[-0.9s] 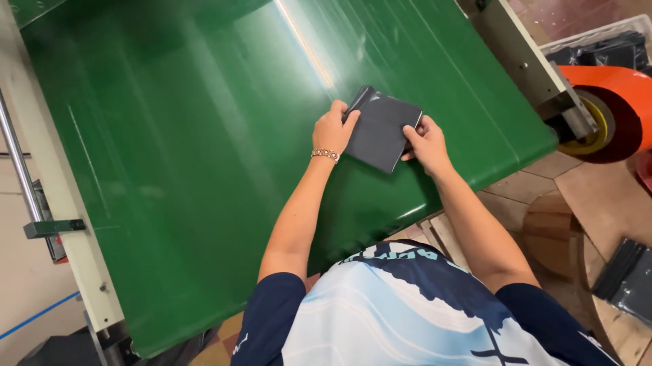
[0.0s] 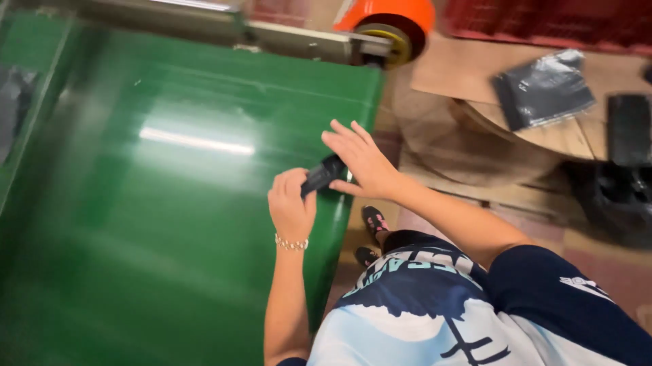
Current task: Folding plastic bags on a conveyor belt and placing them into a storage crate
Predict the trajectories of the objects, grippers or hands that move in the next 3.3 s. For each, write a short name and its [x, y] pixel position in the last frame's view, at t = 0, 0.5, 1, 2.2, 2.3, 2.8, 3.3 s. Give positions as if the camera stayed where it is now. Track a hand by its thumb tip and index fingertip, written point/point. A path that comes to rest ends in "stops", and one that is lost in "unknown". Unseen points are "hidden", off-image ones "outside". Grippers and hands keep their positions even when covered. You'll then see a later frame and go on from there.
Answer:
folded black plastic bag bundle: [323, 175] [461, 176] [554, 85] [542, 92] [539, 99] outside outside
glossy stack of folded black bags: [543, 89] [543, 89] hidden [550, 83] [548, 90] outside hidden
left hand: [312, 183]/[306, 178] [440, 164]/[420, 142] [528, 111]/[519, 111] [515, 102]/[486, 82] [503, 103]/[475, 89] [538, 79]/[534, 70] [496, 109]/[498, 106]
right hand: [327, 187]/[323, 136] [481, 167]/[485, 157] [580, 72]/[581, 66] [563, 71]/[568, 71] [560, 75]/[559, 80] outside outside

